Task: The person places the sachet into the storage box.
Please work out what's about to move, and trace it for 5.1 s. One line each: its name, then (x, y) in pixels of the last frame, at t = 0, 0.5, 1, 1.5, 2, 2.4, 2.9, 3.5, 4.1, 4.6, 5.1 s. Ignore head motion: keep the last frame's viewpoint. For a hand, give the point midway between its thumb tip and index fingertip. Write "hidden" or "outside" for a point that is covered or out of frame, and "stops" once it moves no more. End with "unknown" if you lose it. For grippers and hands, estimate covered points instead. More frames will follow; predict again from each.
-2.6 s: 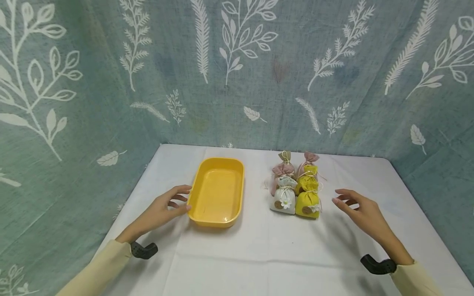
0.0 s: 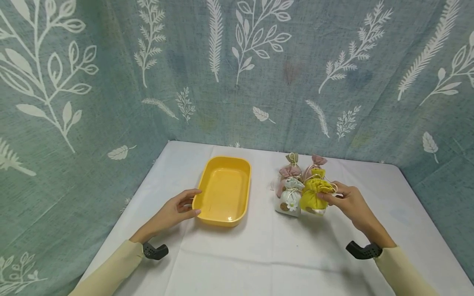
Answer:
yellow cloth sachet: (315, 198) (300, 194) (282, 186) (264, 181) (245, 171) (229, 169) (223, 170) stops
right hand: (308, 194) (294, 188) (277, 181) (259, 178) (237, 166) (230, 166) (217, 166) (237, 162) (275, 173) (287, 186) (289, 202)

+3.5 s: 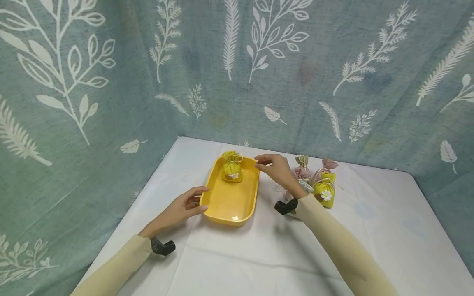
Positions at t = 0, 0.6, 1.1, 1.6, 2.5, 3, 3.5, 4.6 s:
pale grey cloth sachet: (304, 188) (304, 188) (304, 188) (301, 205) (299, 204) (289, 194) (275, 186) (254, 167)
right hand: (246, 162) (285, 175) (296, 188) (299, 204) (292, 201) (284, 190) (271, 184) (250, 160)

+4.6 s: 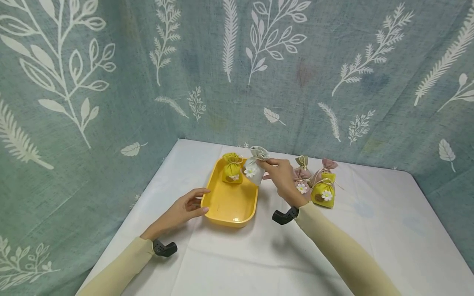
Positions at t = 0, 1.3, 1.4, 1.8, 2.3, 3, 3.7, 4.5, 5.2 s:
right hand: (250, 161) (256, 168) (261, 167) (280, 171) (306, 178) (325, 182) (320, 184) (319, 187) (311, 183)

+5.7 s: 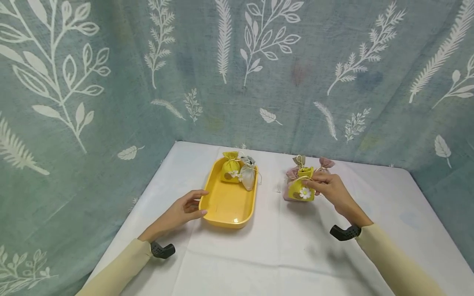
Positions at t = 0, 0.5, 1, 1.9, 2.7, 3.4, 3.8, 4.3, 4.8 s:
yellow cloth sachet: (301, 187) (287, 183) (266, 180) (231, 180) (223, 183) stops
pink cloth sachet: (290, 183) (290, 183) (290, 183) (290, 183) (290, 183) (290, 183) (290, 183) (297, 190) (298, 193)
right hand: (295, 182) (279, 179) (258, 176) (226, 178) (231, 171) (282, 176) (299, 182) (293, 182) (295, 191)

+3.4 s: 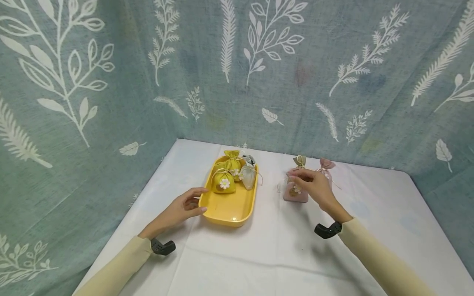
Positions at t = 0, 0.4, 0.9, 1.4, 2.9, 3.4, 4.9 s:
pink cloth sachet: (295, 191) (295, 191) (297, 189) (298, 192) (283, 185) (271, 180) (244, 187)
right hand: (282, 176) (299, 182) (294, 182) (295, 191) (278, 180) (268, 179) (252, 173)

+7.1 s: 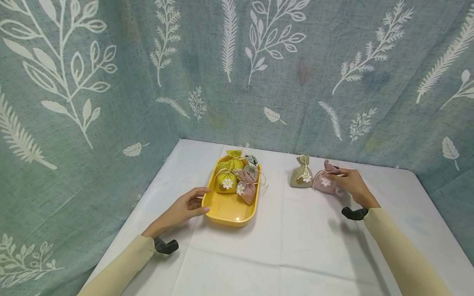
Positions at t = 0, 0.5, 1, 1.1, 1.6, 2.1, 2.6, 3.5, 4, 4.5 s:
pink cloth sachet: (326, 181) (327, 183) (323, 184) (321, 185) (311, 185) (298, 185) (284, 186) (244, 193) (227, 196) (219, 197)
right hand: (317, 174) (320, 180) (316, 179) (314, 178) (303, 178) (289, 176) (275, 178) (237, 186) (225, 190) (221, 182)

